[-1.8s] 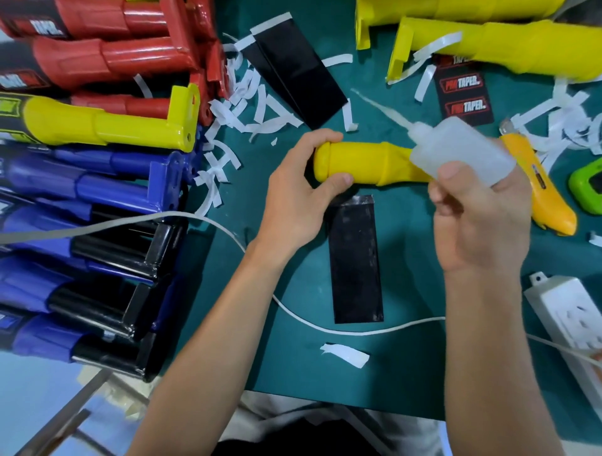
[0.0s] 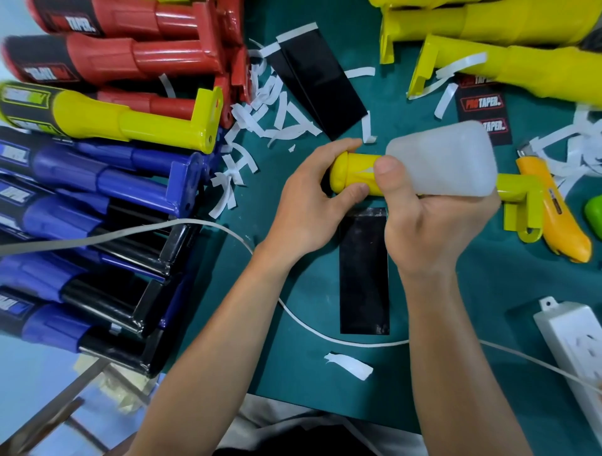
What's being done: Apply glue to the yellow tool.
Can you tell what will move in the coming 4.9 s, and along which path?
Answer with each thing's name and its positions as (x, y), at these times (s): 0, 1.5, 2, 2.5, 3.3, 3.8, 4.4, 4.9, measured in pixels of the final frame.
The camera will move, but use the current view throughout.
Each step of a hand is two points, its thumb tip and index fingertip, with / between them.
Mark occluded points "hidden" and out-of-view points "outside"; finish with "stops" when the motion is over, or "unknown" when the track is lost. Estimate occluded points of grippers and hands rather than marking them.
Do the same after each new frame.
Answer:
translucent glue bottle: (440, 162) hidden hidden (472, 175) (452, 171) (453, 170) (588, 110) (493, 115)
yellow tool with bracket end: (371, 174) (388, 176) (404, 177) (394, 174) (381, 173) (380, 172) (428, 180) (435, 180)
left hand: (361, 185)/(353, 146) (361, 188)/(353, 145) (362, 188)/(354, 146) (364, 188)/(356, 145) (362, 187)/(352, 143) (360, 186)/(351, 142) (348, 203)/(355, 142) (312, 206)/(331, 138)

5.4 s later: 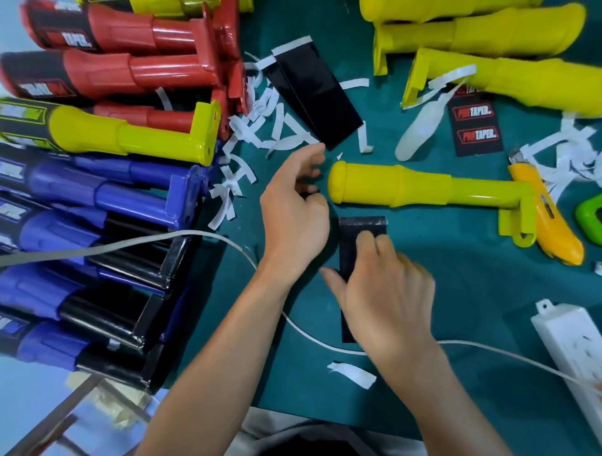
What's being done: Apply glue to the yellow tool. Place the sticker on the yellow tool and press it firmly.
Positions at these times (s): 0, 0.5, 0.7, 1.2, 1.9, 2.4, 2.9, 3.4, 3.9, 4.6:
yellow tool with bracket end: (428, 188) (428, 188) (428, 188) (428, 188) (428, 188) (428, 188) (447, 183) (440, 179) (439, 185) (437, 175)
black and yellow ProTaper sticker: (350, 263) (374, 246) (365, 248) (367, 243) (365, 242) (365, 242) (363, 244) stops
left hand: (308, 203)/(324, 149) (345, 197)/(350, 225) (356, 206)/(356, 220) (350, 202)/(356, 214) (347, 198)/(353, 203) (346, 198)/(348, 208) (351, 176)/(344, 147) (351, 174)/(347, 152) (350, 176)/(346, 154) (355, 173)/(348, 159)
right hand: (327, 268)/(363, 267) (392, 240)/(384, 232) (386, 228)/(382, 236) (391, 211)/(383, 227) (389, 209)/(381, 228) (386, 208)/(380, 229) (388, 209)/(382, 231) (425, 179)/(427, 190) (398, 178)/(395, 164) (393, 170)/(390, 162)

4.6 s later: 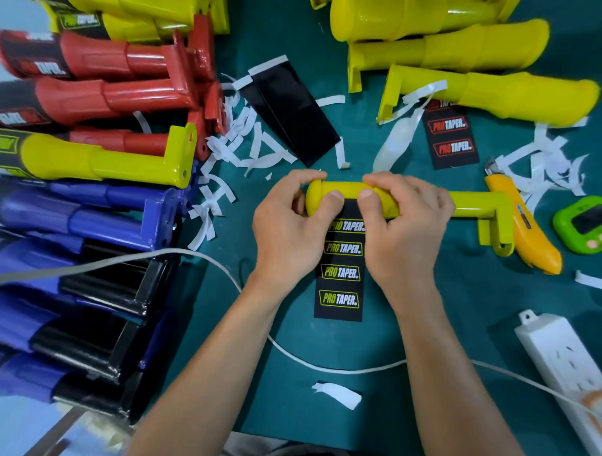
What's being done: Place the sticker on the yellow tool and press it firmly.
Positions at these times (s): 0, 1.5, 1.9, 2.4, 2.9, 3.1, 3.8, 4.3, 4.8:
yellow tool with bracket end: (400, 201) (399, 201) (399, 202) (407, 203) (398, 201) (402, 217) (406, 237) (393, 243) (400, 257)
black and yellow ProTaper sticker: (341, 259) (343, 259) (342, 259) (343, 257) (335, 200) (342, 203) (351, 206) (345, 211) (358, 220)
left hand: (332, 191)/(326, 177) (319, 202)/(329, 177) (321, 185)/(328, 178) (307, 179)/(318, 172) (333, 197)/(314, 160) (336, 204)/(319, 158) (344, 204)/(318, 152) (343, 204)/(320, 150) (348, 219)/(335, 169)
right hand: (370, 188)/(368, 178) (379, 189)/(369, 176) (375, 189)/(369, 178) (420, 221)/(406, 185) (391, 220)/(397, 178) (397, 232)/(397, 183) (374, 248)/(391, 203) (366, 240)/(370, 223) (358, 271)/(361, 245)

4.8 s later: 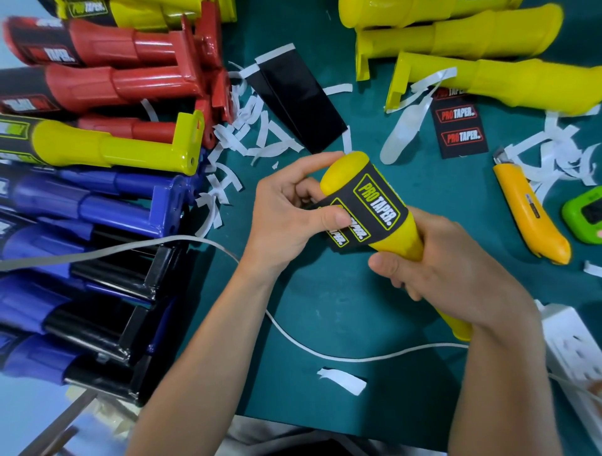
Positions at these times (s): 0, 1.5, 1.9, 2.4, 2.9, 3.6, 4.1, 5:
yellow tool with bracket end: (406, 244) (385, 254) (385, 265) (431, 213) (358, 207) (344, 207) stops
black and yellow ProTaper sticker: (365, 207) (350, 187) (357, 190) (506, 145) (428, 198) (406, 209) (404, 207) (401, 210)
left hand: (356, 205)/(342, 157) (351, 194)/(362, 196) (349, 193)/(352, 196) (410, 262)/(403, 190) (308, 228)/(347, 184) (394, 227)/(384, 185) (396, 225)/(386, 186) (393, 219)/(388, 191)
right hand: (364, 258)/(367, 232) (368, 226)/(388, 210) (348, 223)/(355, 183) (489, 170)/(439, 155) (402, 231)/(432, 184) (406, 234)/(430, 197) (410, 220)/(414, 228) (408, 218)/(417, 227)

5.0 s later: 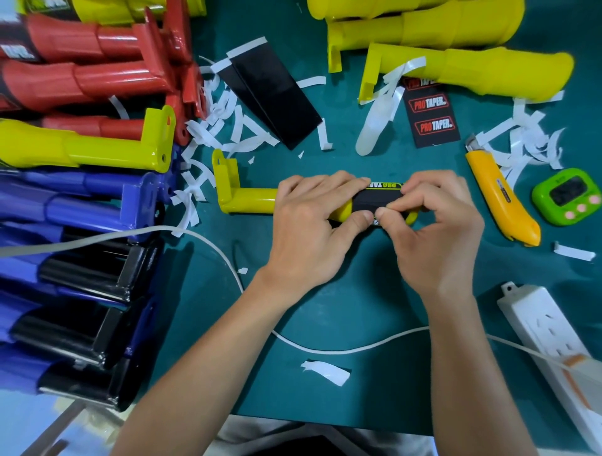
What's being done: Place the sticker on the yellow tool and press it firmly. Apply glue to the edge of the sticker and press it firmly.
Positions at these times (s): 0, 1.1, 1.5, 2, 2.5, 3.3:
translucent glue bottle: (378, 122) (378, 122) (378, 122) (378, 122) (378, 122) (451, 156)
left hand: (368, 209)/(363, 182) (365, 202)/(365, 184) (383, 217)/(367, 178) stops
right hand: (383, 207)/(392, 216) (384, 201)/(391, 176) (387, 200)/(386, 175) (394, 213)/(397, 215) (448, 155)/(457, 122) (454, 168)/(453, 138)

